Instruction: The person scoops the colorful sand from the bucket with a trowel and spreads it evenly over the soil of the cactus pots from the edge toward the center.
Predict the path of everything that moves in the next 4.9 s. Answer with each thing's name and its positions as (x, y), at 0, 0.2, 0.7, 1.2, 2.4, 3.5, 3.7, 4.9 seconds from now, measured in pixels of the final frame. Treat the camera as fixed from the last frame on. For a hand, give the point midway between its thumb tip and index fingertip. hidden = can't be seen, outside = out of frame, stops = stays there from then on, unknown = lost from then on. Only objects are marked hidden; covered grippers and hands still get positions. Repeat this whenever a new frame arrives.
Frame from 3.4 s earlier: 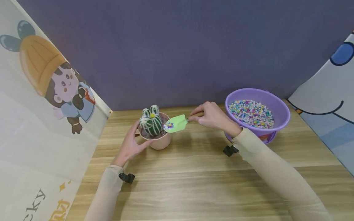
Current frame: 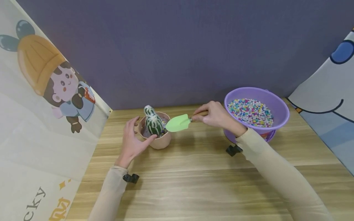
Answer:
green trowel with wooden handle: (184, 122) (185, 121) (191, 118) (195, 115) (222, 109) (252, 106) (256, 108) (249, 109)
left hand: (148, 126) (146, 124) (148, 126) (169, 134) (200, 132) (225, 123) (232, 121) (239, 121)
right hand: (194, 117) (196, 117) (204, 114) (209, 112) (239, 107) (271, 105) (274, 106) (266, 107)

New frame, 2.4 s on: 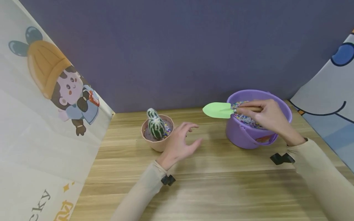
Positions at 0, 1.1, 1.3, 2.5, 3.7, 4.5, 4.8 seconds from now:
green trowel with wooden handle: (225, 110) (255, 108) (258, 110) (251, 111) (262, 110) stops
left hand: (203, 134) (228, 125) (234, 122) (242, 122) stops
right hand: (242, 109) (273, 107) (276, 108) (268, 109) (277, 108) (280, 107) (281, 108)

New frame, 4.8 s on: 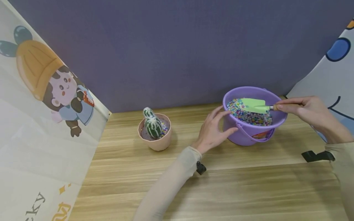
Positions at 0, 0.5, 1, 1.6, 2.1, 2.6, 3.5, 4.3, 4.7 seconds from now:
green trowel with wooden handle: (259, 106) (253, 106) (243, 106) (232, 108) (225, 110) (216, 112) (202, 118) (187, 122) (184, 122)
left hand: (237, 120) (223, 119) (217, 119) (209, 120) (201, 125) (192, 131) (165, 141) (144, 132) (146, 132)
right hand: (277, 104) (271, 104) (262, 105) (252, 105) (243, 106) (234, 108) (219, 113) (202, 117) (196, 117)

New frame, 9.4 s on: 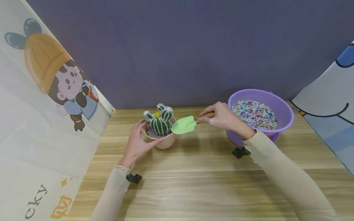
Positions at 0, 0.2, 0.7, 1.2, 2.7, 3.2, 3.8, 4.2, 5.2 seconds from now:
green trowel with wooden handle: (189, 124) (189, 124) (192, 123) (198, 119) (230, 112) (239, 111) (252, 109) (260, 112) (260, 115)
left hand: (156, 130) (156, 130) (146, 127) (158, 130) (198, 127) (208, 125) (230, 119) (244, 120) (243, 121)
right hand: (200, 119) (201, 119) (205, 119) (212, 116) (249, 111) (258, 111) (271, 110) (280, 111) (276, 115)

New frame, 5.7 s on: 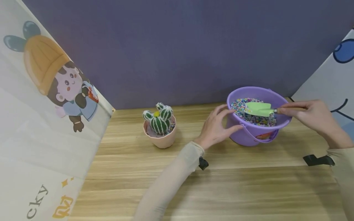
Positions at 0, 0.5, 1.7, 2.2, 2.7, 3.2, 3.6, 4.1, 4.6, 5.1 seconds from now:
green trowel with wooden handle: (264, 109) (265, 109) (261, 107) (247, 110) (237, 112) (229, 111) (220, 116) (213, 118) (208, 120) (201, 121)
right hand: (282, 107) (283, 107) (279, 105) (267, 109) (258, 109) (249, 109) (239, 113) (230, 115) (226, 116) (218, 116)

